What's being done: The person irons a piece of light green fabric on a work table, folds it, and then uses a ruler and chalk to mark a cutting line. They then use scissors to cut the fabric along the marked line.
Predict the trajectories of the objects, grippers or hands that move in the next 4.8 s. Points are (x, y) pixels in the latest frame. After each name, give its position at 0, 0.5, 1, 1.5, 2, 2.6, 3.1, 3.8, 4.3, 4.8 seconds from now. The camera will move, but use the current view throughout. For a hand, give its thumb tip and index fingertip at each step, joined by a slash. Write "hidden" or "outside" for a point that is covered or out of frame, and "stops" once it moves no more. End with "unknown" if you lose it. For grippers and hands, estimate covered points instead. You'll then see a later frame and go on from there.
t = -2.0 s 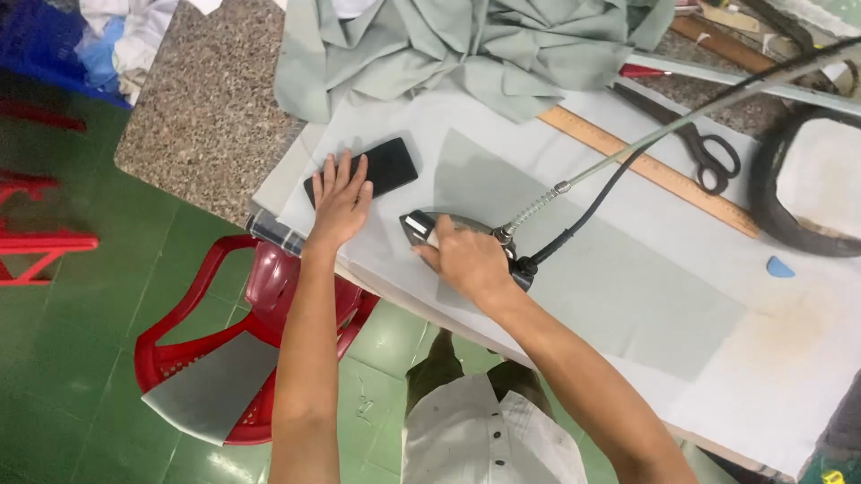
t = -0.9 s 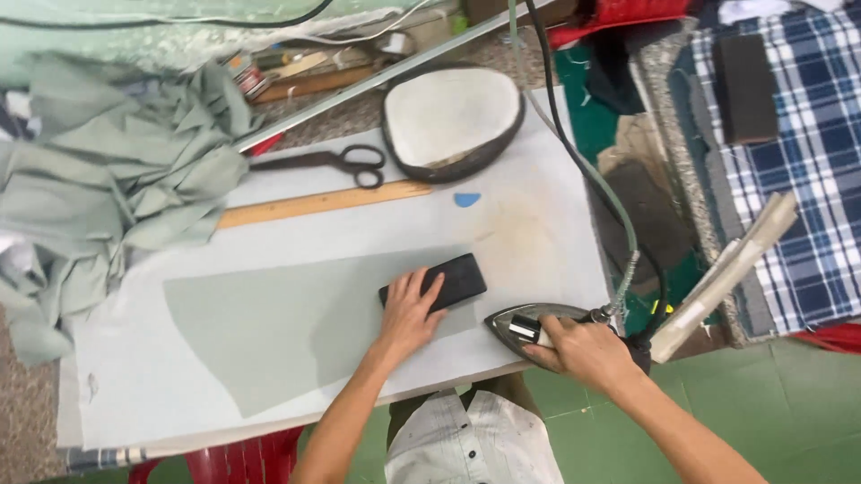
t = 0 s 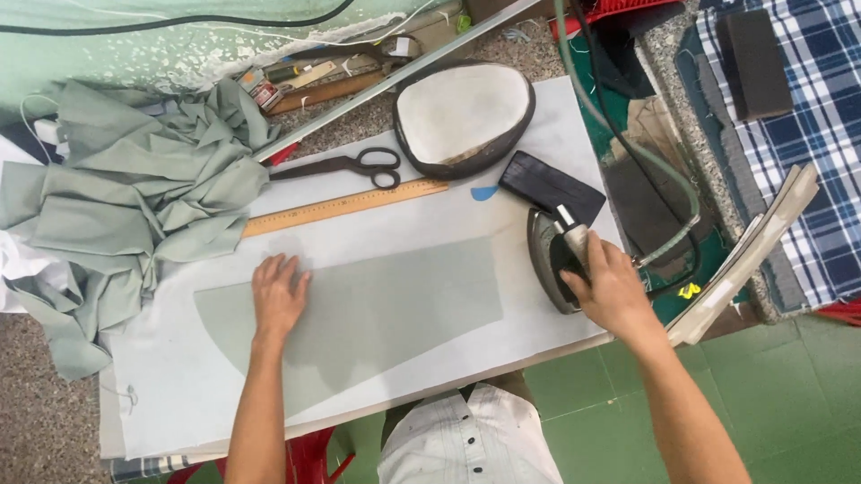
black steam iron: (572, 263) (556, 276) (560, 279) (560, 279) (560, 279) (560, 279) (560, 279) (565, 266) (561, 276) (321, 323)
light green sleeve-shaped fabric piece: (352, 316) (366, 317) (374, 319) (436, 380) (325, 247) (309, 398) (356, 326) (350, 308) stops
left hand: (306, 274)/(297, 259) (253, 303)/(238, 293) (307, 373)/(309, 372) (390, 404)/(430, 367) (171, 254)/(166, 266) (147, 396)/(150, 387) (222, 308)/(218, 305) (456, 291)/(435, 252) (465, 297)/(443, 260) (190, 353)/(155, 345)
right hand: (563, 274)/(591, 235) (558, 296)/(569, 262) (316, 328)/(328, 329) (423, 406)/(428, 412) (410, 197)/(448, 221) (465, 372)/(487, 371) (467, 256)/(467, 247) (573, 309)/(590, 269) (548, 261)/(571, 236) (289, 324)/(317, 295)

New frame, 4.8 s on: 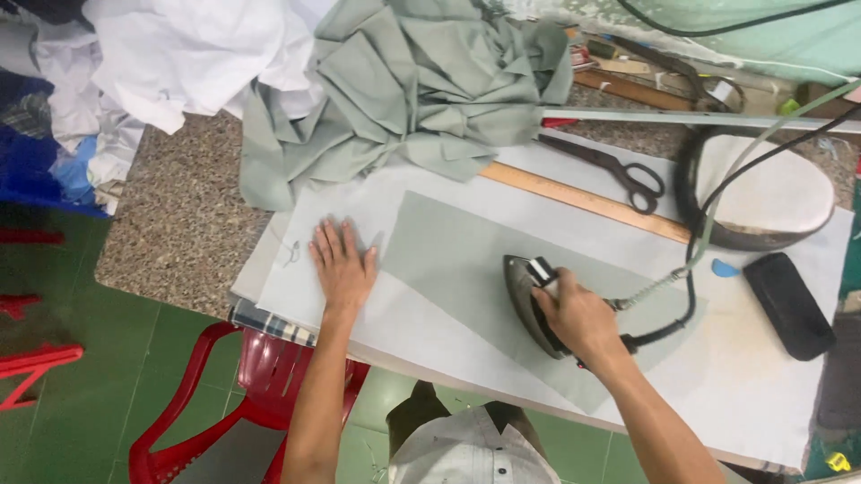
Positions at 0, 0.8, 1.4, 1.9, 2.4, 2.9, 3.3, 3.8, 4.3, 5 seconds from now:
black steam iron: (552, 307) (483, 287) (635, 344) (613, 348) (573, 372) (676, 366) (763, 395) (829, 398) (808, 394) (803, 394)
black rectangular block: (788, 305) (788, 305) (788, 305) (788, 305) (788, 305) (788, 305) (788, 305) (807, 305) (811, 297) (811, 297)
light green sleeve-shaped fabric piece: (518, 289) (518, 289) (518, 289) (518, 289) (518, 289) (518, 289) (518, 289) (518, 289) (518, 289) (529, 308)
left hand: (374, 250)/(345, 224) (436, 251)/(421, 210) (477, 261)/(466, 220) (477, 256)/(466, 219) (472, 254)/(464, 220) (505, 268)/(490, 232) (622, 279)/(614, 239) (721, 318)/(732, 281) (618, 312)/(619, 298) (454, 225)/(451, 221)
right hand: (534, 293)/(558, 279) (455, 260)/(479, 271) (639, 310)/(656, 331) (606, 323)/(629, 324) (529, 389)/(549, 373) (648, 351)/(673, 350) (747, 381)/(760, 384) (843, 369)/(851, 384) (821, 383)/(852, 381) (640, 301)/(654, 272)

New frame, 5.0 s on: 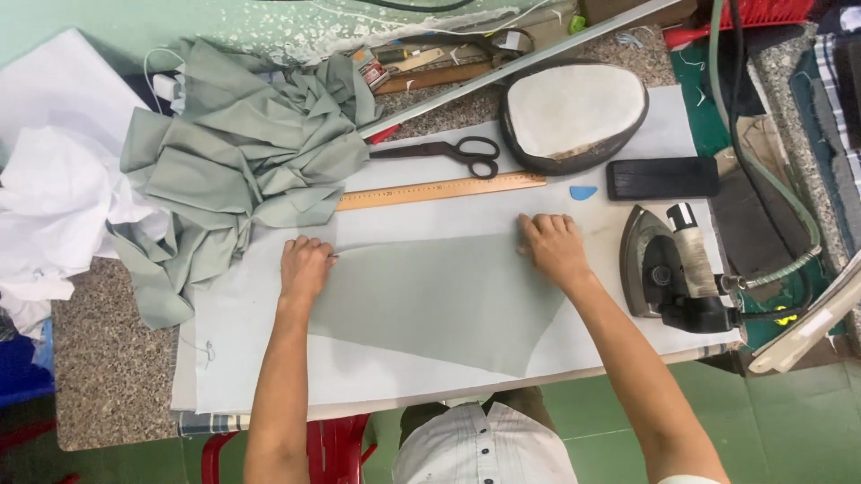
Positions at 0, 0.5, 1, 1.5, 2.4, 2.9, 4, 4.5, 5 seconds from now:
black steam iron: (675, 272) (675, 272) (675, 272) (675, 272) (566, 317) (464, 339) (650, 271) (634, 248) (636, 243)
light green sleeve-shaped fabric piece: (437, 298) (408, 229) (430, 287) (429, 315) (437, 314) stops
left hand: (332, 259)/(328, 256) (231, 245)/(228, 242) (299, 332)/(307, 329) (303, 375)/(309, 353) (432, 334)/(418, 303) (328, 296)/(307, 296) (485, 334)/(476, 302) (318, 321)/(296, 309) (334, 302)/(329, 299)
right hand: (524, 248)/(523, 218) (572, 212)/(566, 211) (572, 350)/(537, 341) (592, 352)/(570, 336) (542, 300)/(566, 278) (440, 334)/(457, 308) (637, 242)/(666, 238) (621, 213)/(651, 213) (629, 203)/(668, 198)

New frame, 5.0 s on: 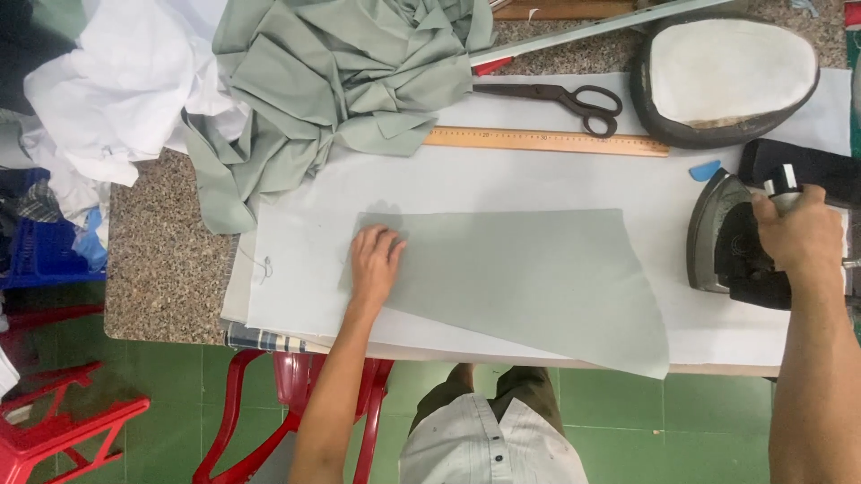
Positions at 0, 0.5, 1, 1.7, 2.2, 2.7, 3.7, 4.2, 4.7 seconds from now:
light green sleeve-shaped fabric piece: (511, 280) (511, 280) (501, 278) (502, 284) (496, 299) (492, 272) (528, 186) (511, 223) (511, 230)
left hand: (403, 242)/(397, 238) (434, 231)/(426, 218) (436, 231)/(427, 226) (405, 313)/(406, 314) (383, 333)/(386, 324) (397, 276)/(391, 275) (295, 214)/(296, 219) (377, 307)/(375, 305) (434, 306)/(435, 301)
right hand: (760, 195)/(807, 197) (764, 174)/(793, 160) (561, 240)/(564, 222) (566, 331)/(568, 338) (596, 399)/(568, 381) (594, 311)/(592, 306) (713, 268)/(706, 262) (613, 321)/(608, 316) (747, 267)/(736, 247)

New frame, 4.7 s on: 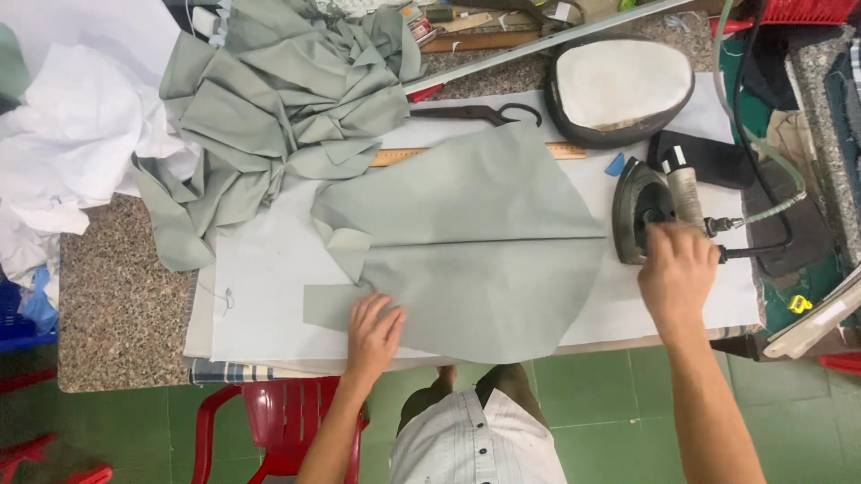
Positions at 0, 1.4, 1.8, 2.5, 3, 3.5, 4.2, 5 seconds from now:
light green sleeve-shaped fabric piece: (464, 242) (464, 242) (464, 242) (464, 242) (466, 238) (449, 231) (439, 159) (448, 272)
folded light green fabric piece: hidden outside outside (209, 121) (263, 179) stops
left hand: (399, 315)/(400, 311) outside outside (101, 103)/(112, 117) (371, 224)/(366, 223) (562, 277)/(554, 274) (271, 135)/(265, 139) (349, 327)/(342, 319)
right hand: (665, 245)/(653, 229) outside (355, 454)/(346, 444) (604, 216)/(605, 199) (565, 239)/(574, 226) (559, 258)/(558, 254) (624, 192)/(592, 186) (540, 389)/(546, 341)

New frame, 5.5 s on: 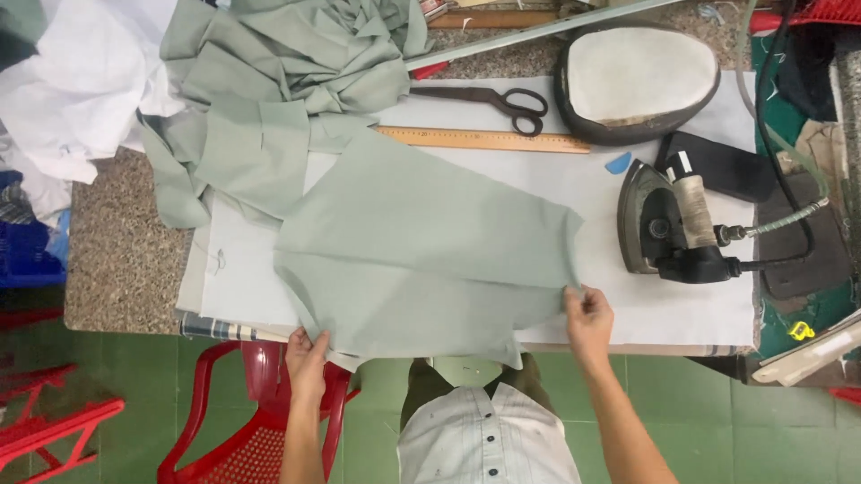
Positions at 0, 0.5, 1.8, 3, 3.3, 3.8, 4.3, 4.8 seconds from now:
black steam iron: (670, 226) (670, 226) (680, 235) (313, 261) (361, 282) (460, 294) (464, 290) (305, 263)
left hand: (325, 332)/(311, 324) (303, 349)/(282, 340) (547, 325)/(539, 286) (231, 307)/(205, 288) (276, 290)/(253, 260) (355, 263)/(332, 232) (305, 260)/(279, 235) (228, 351)/(199, 336)
right hand: (570, 291)/(576, 303) (616, 315)/(642, 308) (679, 214)/(690, 206) (232, 270)/(259, 255) (293, 278)/(320, 274) (407, 289)/(433, 282) (402, 301)/(425, 279) (227, 276)/(238, 248)

